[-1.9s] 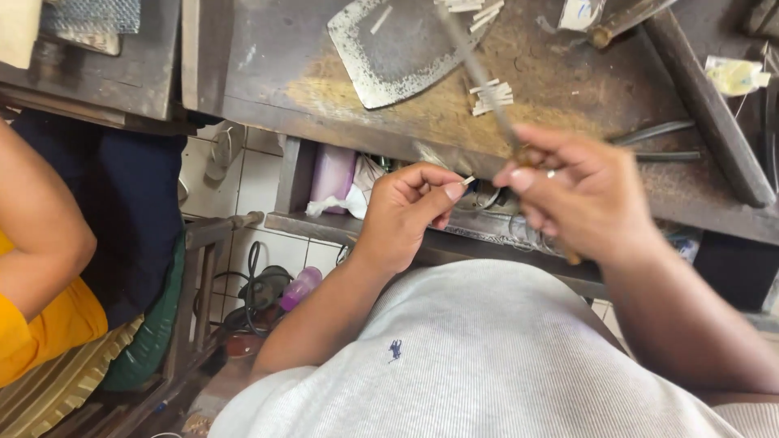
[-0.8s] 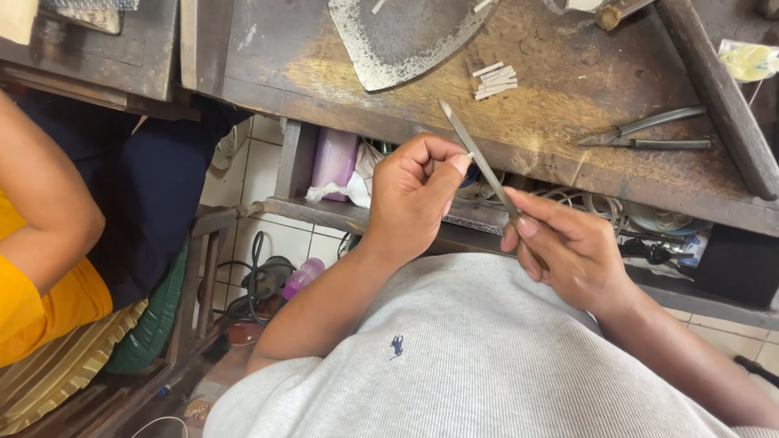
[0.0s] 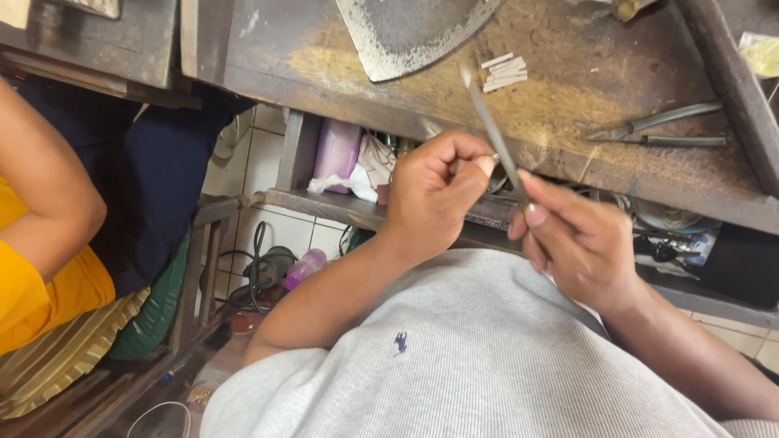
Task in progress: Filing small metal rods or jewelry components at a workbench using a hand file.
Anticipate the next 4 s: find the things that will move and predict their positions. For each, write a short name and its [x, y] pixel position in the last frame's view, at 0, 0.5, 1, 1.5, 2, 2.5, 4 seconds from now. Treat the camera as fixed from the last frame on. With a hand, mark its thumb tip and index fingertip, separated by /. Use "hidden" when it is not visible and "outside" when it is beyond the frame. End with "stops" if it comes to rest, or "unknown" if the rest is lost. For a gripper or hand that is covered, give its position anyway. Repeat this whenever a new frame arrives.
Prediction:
metal hand file with wooden handle: [508, 164] [505, 171] [544, 141] [503, 149] [501, 151] [499, 162] [493, 151]
left hand: [484, 163]/[494, 167] [477, 160]/[487, 161] [474, 152]/[474, 161] [489, 163]/[487, 177] [486, 159]/[484, 174] [479, 158]/[481, 170] [478, 156]/[476, 168]
right hand: [534, 213]/[519, 181] [530, 218]/[515, 186] [566, 208]/[568, 168] [533, 205]/[525, 168] [530, 207]/[522, 170] [527, 214]/[517, 176] [523, 205]/[511, 166]

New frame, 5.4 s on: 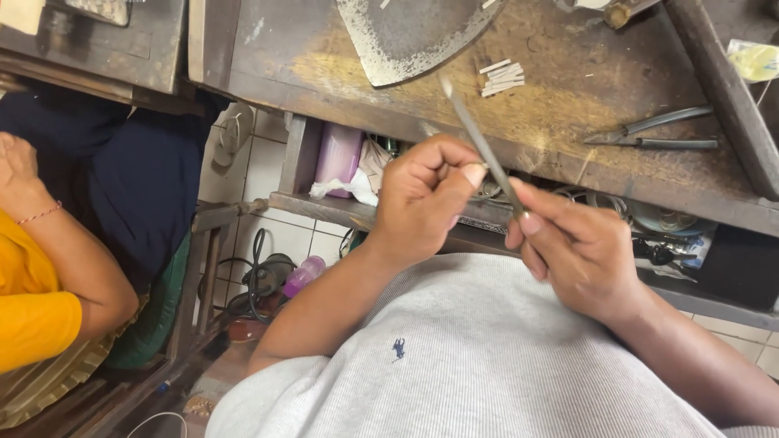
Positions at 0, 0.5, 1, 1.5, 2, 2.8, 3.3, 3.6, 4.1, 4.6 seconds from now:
metal hand file with wooden handle: [497, 172] [499, 166] [494, 157] [496, 155] [491, 166] [608, 116] [514, 159] [489, 160] [489, 154] [490, 173]
small silver metal rod: [483, 167] [489, 171] [490, 172] [492, 169] [476, 163] [485, 164] [477, 158] [481, 164] [482, 160] [466, 152]
left hand: [479, 169]/[475, 181] [484, 172]/[481, 183] [485, 173]/[481, 188] [485, 168]/[480, 183] [473, 166]/[472, 175] [479, 179]/[484, 164] [472, 166]/[473, 167] [475, 164]/[472, 178] [478, 164]/[476, 172] [463, 153]/[464, 159]
right hand: [528, 220]/[515, 183] [530, 219]/[517, 182] [526, 211]/[514, 173] [529, 212]/[519, 173] [522, 217]/[512, 179] [617, 175]/[624, 119] [543, 218]/[537, 175] [521, 211]/[508, 173] [517, 211]/[509, 172] [519, 219]/[506, 181]

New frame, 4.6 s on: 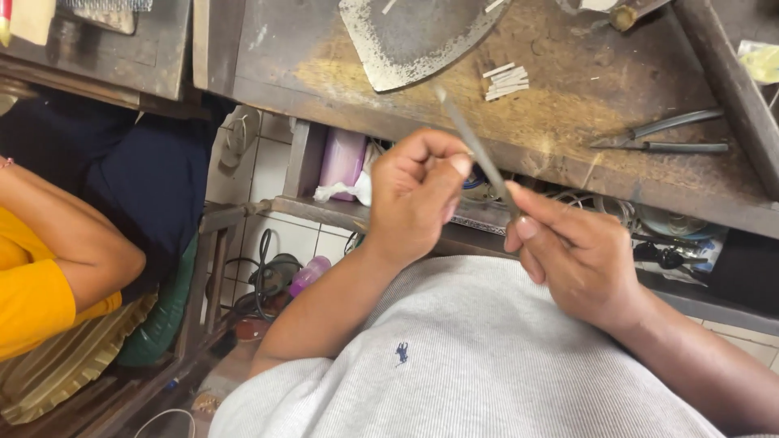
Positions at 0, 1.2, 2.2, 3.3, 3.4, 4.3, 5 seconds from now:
metal hand file with wooden handle: [494, 178] [494, 158] [543, 144] [512, 201] [515, 198] [498, 186] [498, 185]
small silver metal rod: [470, 157] [486, 163] [530, 213] [465, 160] [479, 168] [482, 177] [479, 171]
left hand: [466, 158]/[467, 164] [480, 164]/[478, 175] [517, 222]/[523, 213] [462, 167]/[463, 181] [478, 173]/[485, 180] [487, 179]/[487, 195] [477, 174]/[479, 183]
right hand: [524, 224]/[511, 186] [525, 210]/[512, 175] [547, 219]/[568, 164] [547, 242]/[532, 204] [546, 236]/[531, 201] [527, 230]/[517, 191] [528, 231]/[518, 191]

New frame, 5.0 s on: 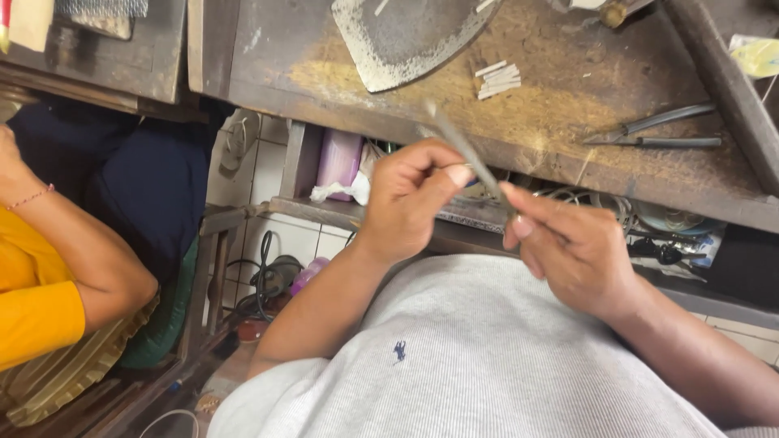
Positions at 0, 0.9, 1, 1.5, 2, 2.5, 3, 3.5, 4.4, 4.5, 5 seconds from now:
metal hand file with wooden handle: [489, 181] [482, 156] [483, 175] [490, 172] [479, 168] [478, 162] [487, 149] [572, 48] [537, 45] stops
small silver metal rod: [469, 167] [484, 171] [461, 163] [476, 164] [463, 161] [471, 166] [490, 170] [473, 6] outside stops
left hand: [467, 170]/[470, 179] [479, 175]/[482, 186] [460, 162]/[464, 169] [471, 164]/[475, 174] [459, 162]/[467, 164] [468, 167]/[472, 176] [485, 171]/[481, 188] [486, 23]/[488, 18] outside outside outside
right hand: [520, 226]/[509, 187] [517, 208]/[504, 171] [515, 221]/[504, 180] [524, 220]/[517, 181] [515, 217]/[504, 176] [513, 214]/[504, 170] [523, 192]/[511, 156] [579, 79]/[574, 35] [546, 95]/[549, 42] [546, 99]/[550, 46] [548, 102]/[552, 48]

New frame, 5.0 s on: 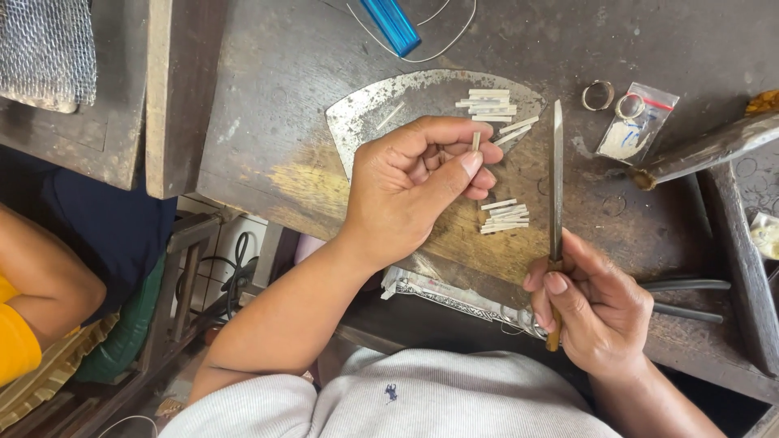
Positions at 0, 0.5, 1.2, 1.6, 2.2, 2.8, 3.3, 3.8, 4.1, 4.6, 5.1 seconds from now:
metal hand file with wooden handle: [556, 224] [555, 227] [552, 231] [497, 271] [584, 294] [635, 334] [473, 312] [493, 331] [506, 333] [453, 297] [474, 320]
small silver metal rod: [476, 142] [477, 142] [503, 158] [361, 79] [325, 281] [445, 347] [469, 363] [430, 282] stops
black-handled cutting pliers: [668, 297] [668, 297] [668, 297] [668, 297] [668, 297] [702, 296] [677, 269] stops
left hand: [477, 163]/[486, 133] [474, 164]/[488, 128] [490, 174]/[504, 159] [373, 93]/[367, 87] [337, 290]/[330, 288] [442, 360]/[455, 341] [464, 370]/[468, 363] [425, 287]/[427, 295] [422, 290]/[423, 305] stops
right hand: [555, 281]/[570, 235] [554, 280]/[566, 232] [549, 286]/[565, 237] [516, 298]/[518, 271] [574, 329]/[597, 284] [610, 344]/[649, 329] [478, 354]/[487, 322] [518, 380]/[507, 336] [538, 374]/[522, 346] [479, 336]/[466, 310] [503, 355]/[486, 329]

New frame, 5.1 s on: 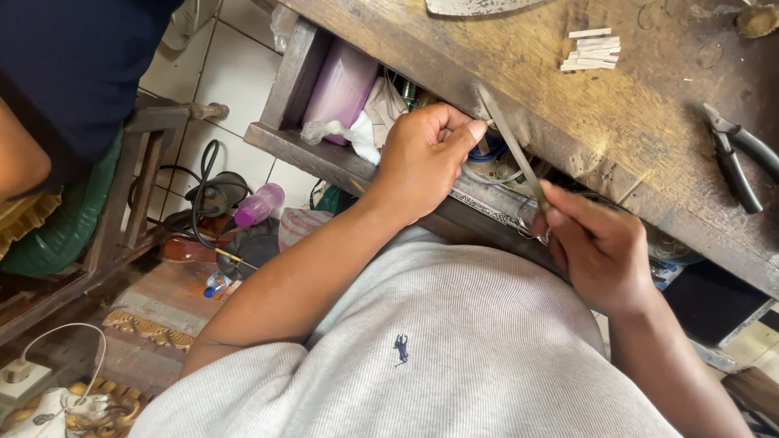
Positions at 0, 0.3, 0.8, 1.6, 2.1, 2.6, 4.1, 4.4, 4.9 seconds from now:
metal hand file with wooden handle: [529, 176] [539, 159] [521, 148] [571, 173] [527, 179] [532, 186] [546, 157] [528, 168] [534, 183]
left hand: [484, 126]/[473, 150] [484, 124]/[472, 148] [484, 126]/[476, 146] [485, 138]/[490, 144] [484, 130]/[477, 159] [483, 128]/[480, 153] stops
right hand: [556, 215]/[544, 184] [564, 201]/[554, 174] [545, 193]/[538, 167] [593, 217]/[587, 188] [547, 219]/[537, 190] [554, 234]/[545, 207] [570, 201]/[562, 174] [554, 211]/[545, 179] [559, 227]/[553, 197]

